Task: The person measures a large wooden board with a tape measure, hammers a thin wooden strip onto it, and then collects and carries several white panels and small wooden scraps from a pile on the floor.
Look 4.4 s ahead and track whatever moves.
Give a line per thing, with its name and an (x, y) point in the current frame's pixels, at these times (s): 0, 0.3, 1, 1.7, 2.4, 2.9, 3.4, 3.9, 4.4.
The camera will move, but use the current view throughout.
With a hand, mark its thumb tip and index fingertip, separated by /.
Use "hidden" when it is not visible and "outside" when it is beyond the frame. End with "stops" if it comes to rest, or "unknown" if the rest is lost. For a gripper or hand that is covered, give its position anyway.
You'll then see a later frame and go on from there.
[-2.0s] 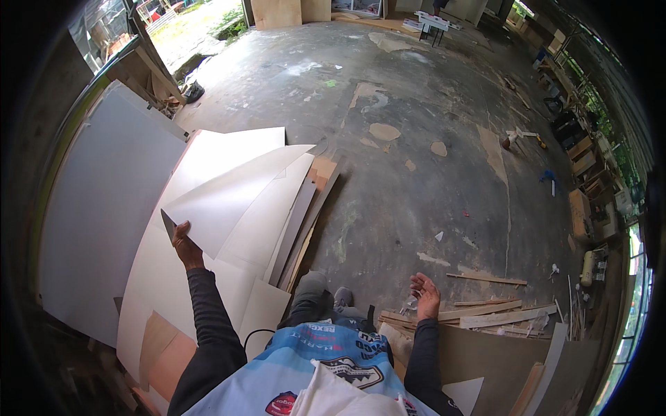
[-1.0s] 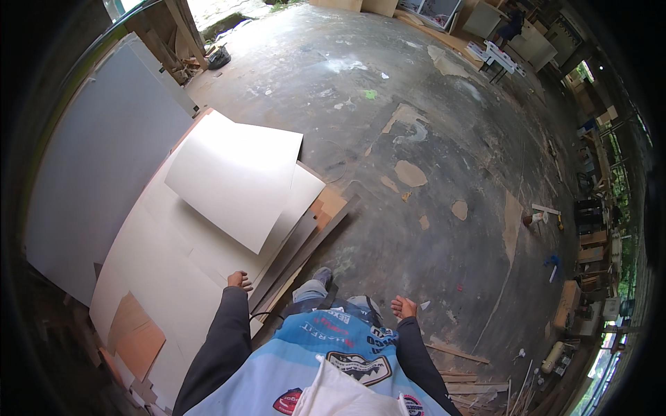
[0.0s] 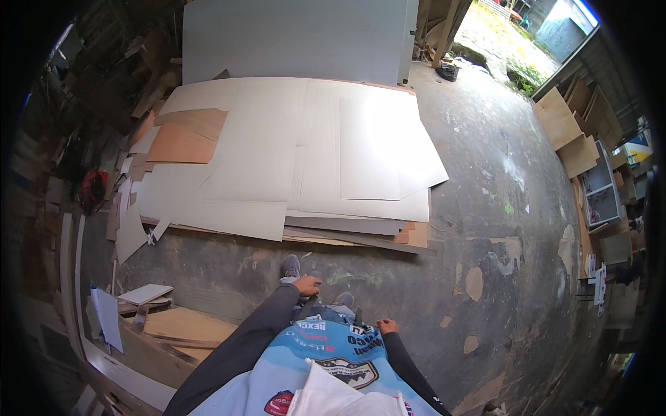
left hand: (317, 293)/(320, 284) (284, 290)/(285, 282) (223, 299)/(224, 297) (147, 252)/(150, 252) (111, 260)/(114, 261) (96, 273)/(97, 273) (71, 239)/(73, 240) (79, 220)/(81, 220) (82, 205)/(83, 199)
right hand: (377, 320)/(376, 321) (362, 290)/(363, 293) (269, 233)/(274, 227) (202, 198)/(206, 194) (121, 203)/(123, 199) (115, 216)/(116, 214) (93, 224)/(95, 225) (94, 234)/(99, 237) (117, 223)/(124, 219)

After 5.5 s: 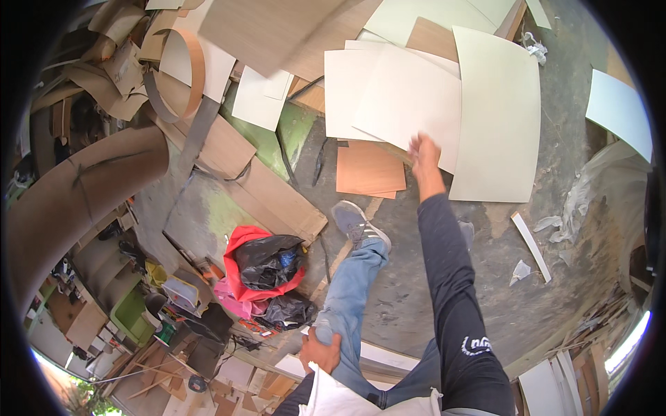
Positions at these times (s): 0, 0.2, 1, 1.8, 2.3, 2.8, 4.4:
pinkish-white laminate offcuts: (401, 99) (394, 100) (368, 38) (299, 11) (299, 11) hidden hidden
large cream laminate sheet: (496, 114) (496, 114) (496, 114) (496, 114) (537, 107) (330, 9) (292, 14)
small white rectangular panel: hidden hidden hidden hidden (499, 137) (499, 137) (476, 162)
left hand: (336, 337)/(314, 332) (334, 336)/(311, 329) (327, 331)/(305, 326) (333, 337)/(310, 331) (337, 339)/(312, 334) (340, 332)/(316, 328) (371, 306)/(350, 286)
right hand: (417, 129)/(414, 131) (427, 159)/(425, 165) (387, 63)/(385, 67) (448, 175)/(478, 169) (514, 170)/(529, 154) (361, 152)/(369, 136) (498, 230)/(495, 226)

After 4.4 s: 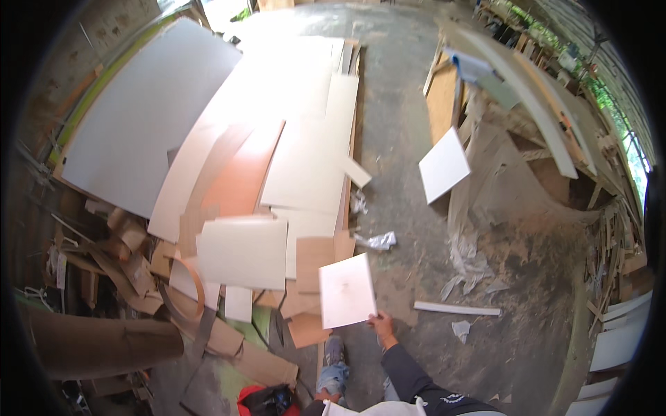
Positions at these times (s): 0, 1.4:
left hand: (336, 392)/(321, 389) (471, 361)/(469, 354)
right hand: (372, 314)/(373, 314) (438, 403)/(437, 398)

